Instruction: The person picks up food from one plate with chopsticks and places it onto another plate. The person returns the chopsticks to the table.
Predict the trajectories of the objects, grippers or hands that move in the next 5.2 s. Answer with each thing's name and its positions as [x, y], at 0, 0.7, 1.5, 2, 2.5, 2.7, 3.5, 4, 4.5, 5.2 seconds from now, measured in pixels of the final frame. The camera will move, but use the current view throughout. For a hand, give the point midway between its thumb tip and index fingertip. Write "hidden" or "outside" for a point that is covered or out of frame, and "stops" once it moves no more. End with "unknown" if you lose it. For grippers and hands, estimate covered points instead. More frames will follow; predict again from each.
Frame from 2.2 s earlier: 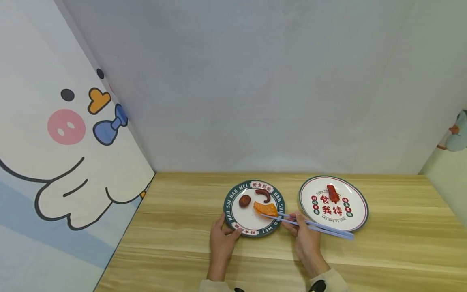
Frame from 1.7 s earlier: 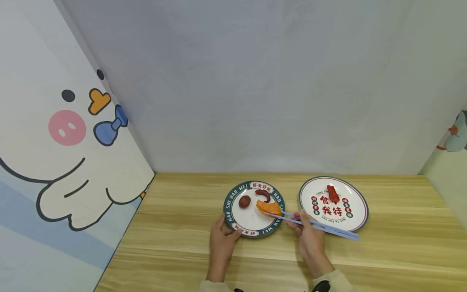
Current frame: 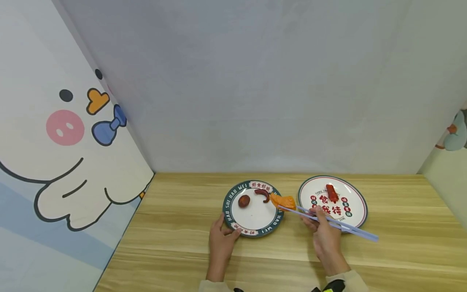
light blue chopsticks: [329, 222] [339, 220] [348, 220] [353, 221] [361, 221] [363, 221] [374, 224] [385, 229] [392, 233] [402, 239]
orange salmon slice: [283, 201] [292, 198] [302, 197] [307, 196] [314, 194] [316, 195] [326, 195] [335, 198] [343, 200] [352, 204]
right hand: [306, 203] [318, 199] [326, 200] [329, 200] [336, 199] [338, 199] [348, 201] [357, 204] [366, 208] [375, 212]

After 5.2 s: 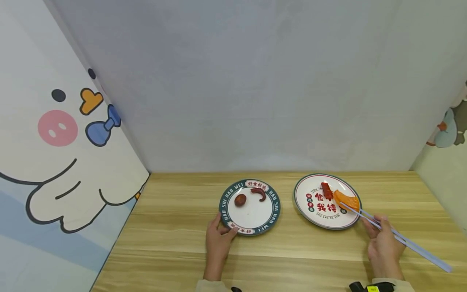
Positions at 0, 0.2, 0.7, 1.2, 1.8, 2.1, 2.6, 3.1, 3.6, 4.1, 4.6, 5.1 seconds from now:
light blue chopsticks: [395, 234] [395, 235] [395, 235] [396, 234] [405, 235] [405, 233] [378, 223] [366, 220] [351, 217] [334, 217] [324, 215] [318, 212]
right hand: [369, 209] [369, 209] [367, 209] [366, 209] [370, 208] [367, 204] [346, 198] [333, 197] [319, 196] [304, 198] [295, 198] [290, 195]

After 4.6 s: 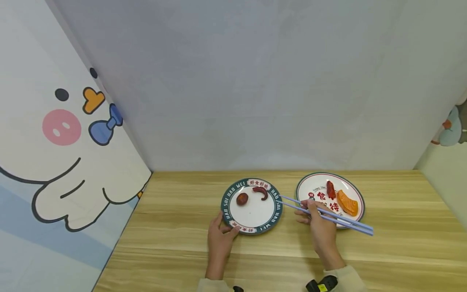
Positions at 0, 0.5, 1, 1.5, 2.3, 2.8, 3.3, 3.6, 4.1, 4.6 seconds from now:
light blue chopsticks: [326, 214] [320, 211] [315, 208] [309, 201] [301, 198] [298, 196] [293, 196] [289, 196] stops
right hand: [298, 197] [292, 194] [289, 192] [285, 187] [278, 185] [276, 185] [272, 185] [270, 186] stops

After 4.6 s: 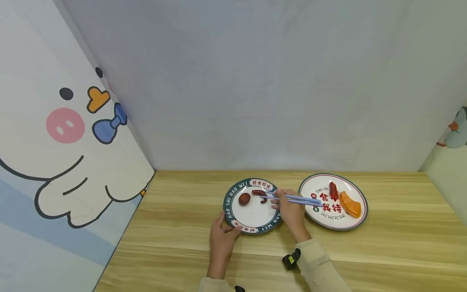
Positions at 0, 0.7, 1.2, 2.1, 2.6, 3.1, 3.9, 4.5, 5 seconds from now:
light blue chopsticks: [290, 199] [294, 200] [297, 202] [298, 204] [299, 205] [302, 207] [306, 209] [311, 209] [317, 209]
dark red octopus tentacle: [261, 194] [259, 197] [260, 199] [260, 201] [261, 202] [261, 200] [264, 199] [268, 197] [274, 195]

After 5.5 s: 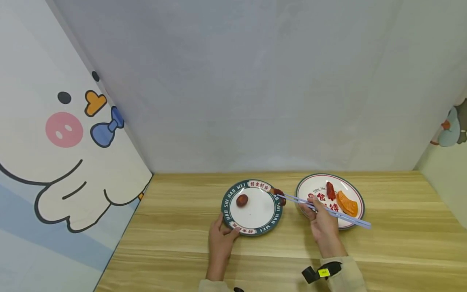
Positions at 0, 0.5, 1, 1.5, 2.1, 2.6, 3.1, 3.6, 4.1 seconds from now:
light blue chopsticks: [323, 209] [332, 211] [341, 212] [350, 212] [357, 214] [362, 215] [365, 217] [364, 216] [362, 215]
dark red octopus tentacle: [279, 194] [288, 192] [296, 191] [305, 189] [312, 188] [316, 189] [318, 190] [318, 192] [318, 194]
right hand: [305, 193] [315, 191] [323, 193] [330, 193] [336, 194] [340, 194] [342, 194] [339, 194] [337, 194]

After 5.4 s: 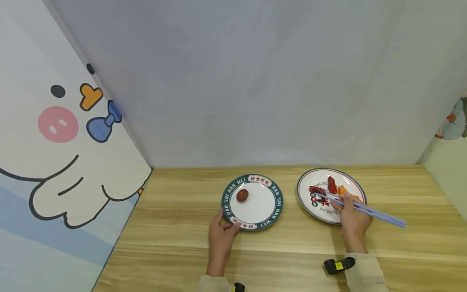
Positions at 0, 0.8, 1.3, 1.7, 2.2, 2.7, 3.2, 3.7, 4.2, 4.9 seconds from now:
light blue chopsticks: [360, 208] [361, 207] [359, 204] [344, 203] [334, 203] [326, 203] [319, 203] [308, 203] [299, 204] [286, 204]
right hand: [335, 189] [335, 188] [327, 183] [312, 185] [305, 185] [298, 187] [292, 188] [282, 189] [274, 190] [263, 192]

